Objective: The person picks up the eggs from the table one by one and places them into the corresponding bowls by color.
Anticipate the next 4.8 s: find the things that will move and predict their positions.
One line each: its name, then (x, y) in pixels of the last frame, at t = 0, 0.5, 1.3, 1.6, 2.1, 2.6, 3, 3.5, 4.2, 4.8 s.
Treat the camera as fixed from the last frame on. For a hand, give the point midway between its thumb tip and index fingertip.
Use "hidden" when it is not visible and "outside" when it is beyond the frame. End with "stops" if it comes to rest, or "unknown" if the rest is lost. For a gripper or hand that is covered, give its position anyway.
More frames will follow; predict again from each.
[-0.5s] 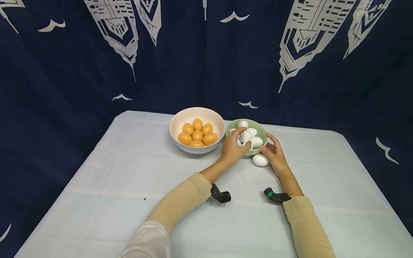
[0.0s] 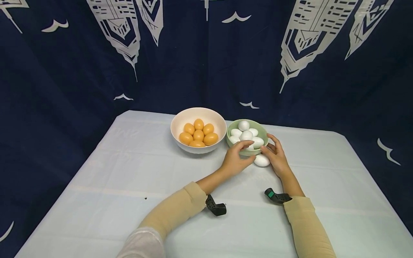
white egg: (262, 161) (262, 161) (262, 161) (265, 162) (266, 164) (265, 167) (263, 165) (260, 156) (252, 143) (252, 142)
left hand: (258, 150) (261, 159) (264, 163) (269, 162) (272, 164) (270, 167) (268, 166) (265, 157) (257, 143) (256, 142)

